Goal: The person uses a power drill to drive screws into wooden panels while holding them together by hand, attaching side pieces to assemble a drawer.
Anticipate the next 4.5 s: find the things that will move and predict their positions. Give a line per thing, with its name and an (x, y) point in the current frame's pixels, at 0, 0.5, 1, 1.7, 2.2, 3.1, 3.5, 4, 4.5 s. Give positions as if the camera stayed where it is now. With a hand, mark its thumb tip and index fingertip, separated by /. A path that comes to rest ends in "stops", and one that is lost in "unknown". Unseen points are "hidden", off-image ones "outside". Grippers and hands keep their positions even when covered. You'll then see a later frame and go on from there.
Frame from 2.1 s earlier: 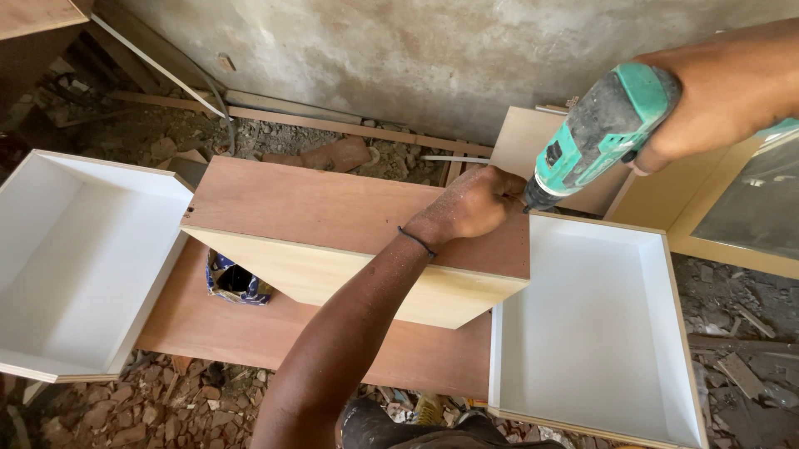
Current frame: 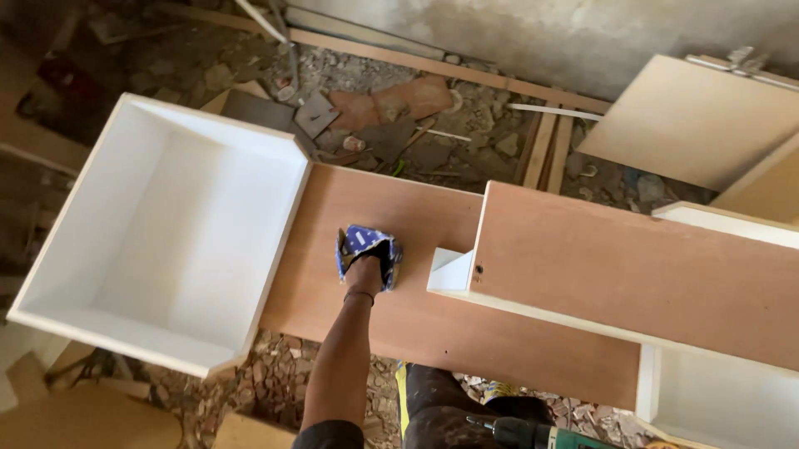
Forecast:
black screw: hidden hidden hidden (642, 422) (704, 432) outside outside outside outside
left hand: (375, 261)/(380, 262) (373, 255)/(372, 254) (453, 327)/(446, 316) (627, 413)/(627, 406) (689, 424)/(685, 412) outside outside outside outside

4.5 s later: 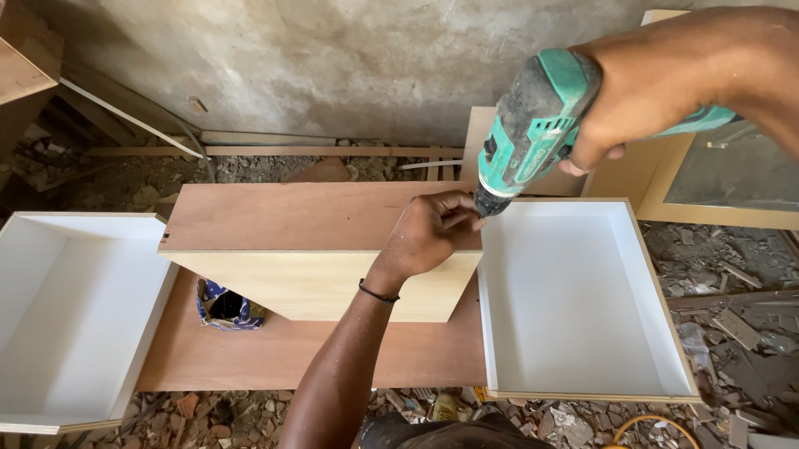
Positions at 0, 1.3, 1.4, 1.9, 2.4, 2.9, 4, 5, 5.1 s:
teal cordless drill: (539, 125) (534, 142) (532, 143) (532, 148) (529, 151) (529, 162) (603, 339) (551, 307) (546, 310)
plywood drawer: (327, 247) (327, 247) (327, 247) (327, 247) (327, 247) (327, 247) (315, 257) (307, 292) (309, 310)
black screw: (478, 218) (478, 228) (477, 229) (477, 231) (477, 234) (477, 237) (465, 254) hidden hidden
left hand: (480, 226)/(484, 216) (466, 232)/(485, 221) (465, 231)/(485, 221) (464, 229)/(483, 217) (461, 229)/(487, 216) (458, 232)/(488, 213) (386, 293)/(412, 203) (205, 398)/(139, 332) (189, 424)/(150, 372)
right hand: (577, 169)/(573, 152) (578, 175)/(571, 155) (580, 174)/(574, 155) (574, 180)/(566, 162) (575, 180)/(570, 163) (570, 187)/(568, 164) (586, 360)/(579, 335) (537, 322)/(532, 297) (532, 324)/(525, 300)

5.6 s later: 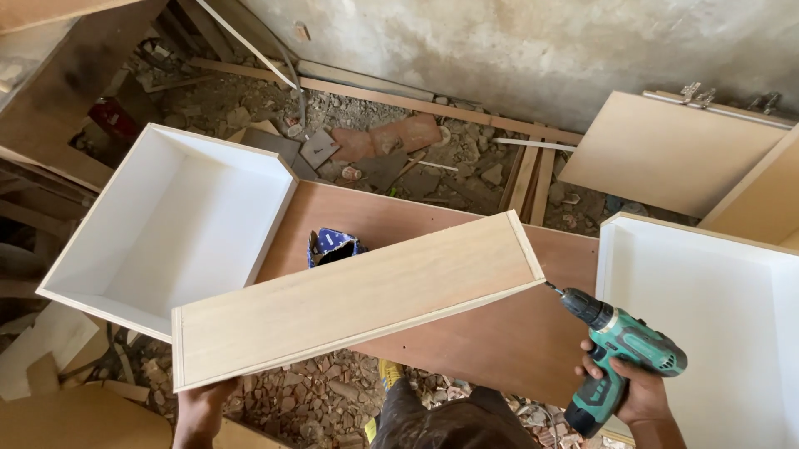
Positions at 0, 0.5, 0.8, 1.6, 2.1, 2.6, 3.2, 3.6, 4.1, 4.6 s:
teal cordless drill: (627, 347) (632, 357) (610, 362) (661, 338) (560, 342) (564, 339) (612, 364) (619, 375) (637, 331) (587, 299)
plywood drawer: (358, 302) (353, 300) (333, 305) (550, 261) (551, 257) (570, 261) (550, 257) stops
left hand: (238, 374)/(226, 353) (402, 344)/(368, 248) (456, 302)/(466, 219) (408, 350)/(350, 251) (416, 297)/(393, 204) (407, 294)/(397, 207) (375, 268)/(379, 263) (377, 264)/(378, 265) (348, 229)/(342, 218) (377, 255)/(357, 231)
right hand: (612, 361)/(598, 331) (619, 372)/(606, 332) (599, 379)/(587, 339) (611, 358)/(610, 279) (518, 352)/(538, 289) (523, 345)/(545, 303) (570, 374)/(586, 347) (567, 377)/(588, 349) (614, 366)/(614, 325) (552, 332)/(564, 308)

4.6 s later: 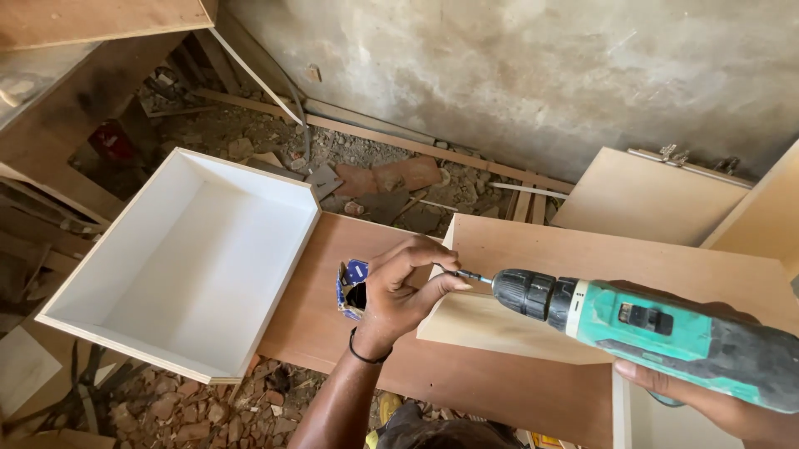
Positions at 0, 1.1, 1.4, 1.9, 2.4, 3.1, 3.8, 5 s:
teal cordless drill: (649, 331) (580, 143) (571, 139) (570, 139) (564, 138) (567, 147) (561, 161) (545, 175)
black screw: (452, 272) (480, 217) (475, 215) (476, 215) (474, 233) stops
left hand: (466, 282)/(450, 258) (483, 220)/(483, 215) (482, 216)/(484, 211) (483, 217)/(483, 211) (474, 210)/(481, 207) (470, 260)/(484, 236) stops
right hand: (619, 363)/(622, 339) (599, 202)/(606, 190) (592, 196)/(611, 182) (591, 196)/(612, 181) (594, 192)/(602, 179) (603, 203)/(594, 182) (590, 209)/(581, 191) (585, 210)/(575, 198)

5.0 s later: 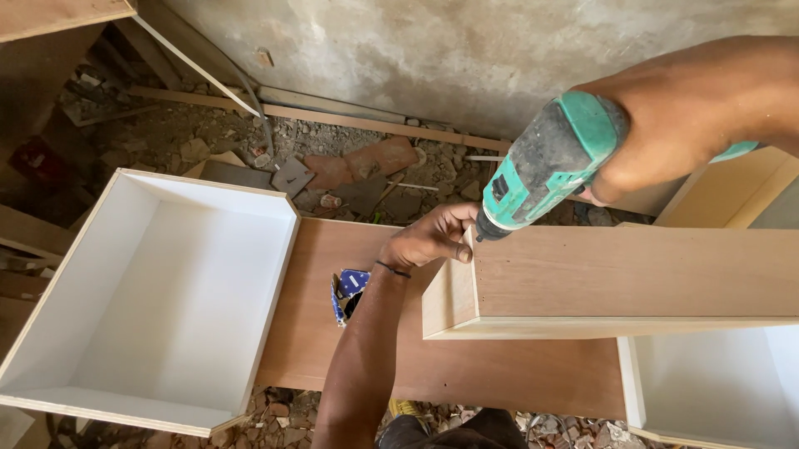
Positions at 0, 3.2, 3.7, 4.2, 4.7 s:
teal cordless drill: (553, 162) hidden (636, 367) (681, 239) (646, 171)
plywood drawer: (612, 284) (643, 290) stops
black screw: hidden (465, 353) (458, 339) (512, 271) (519, 259)
left hand: (473, 263)/(488, 233) (457, 347)/(456, 343) (455, 338)/(451, 328) (515, 275)/(509, 268) (520, 261)/(521, 255)

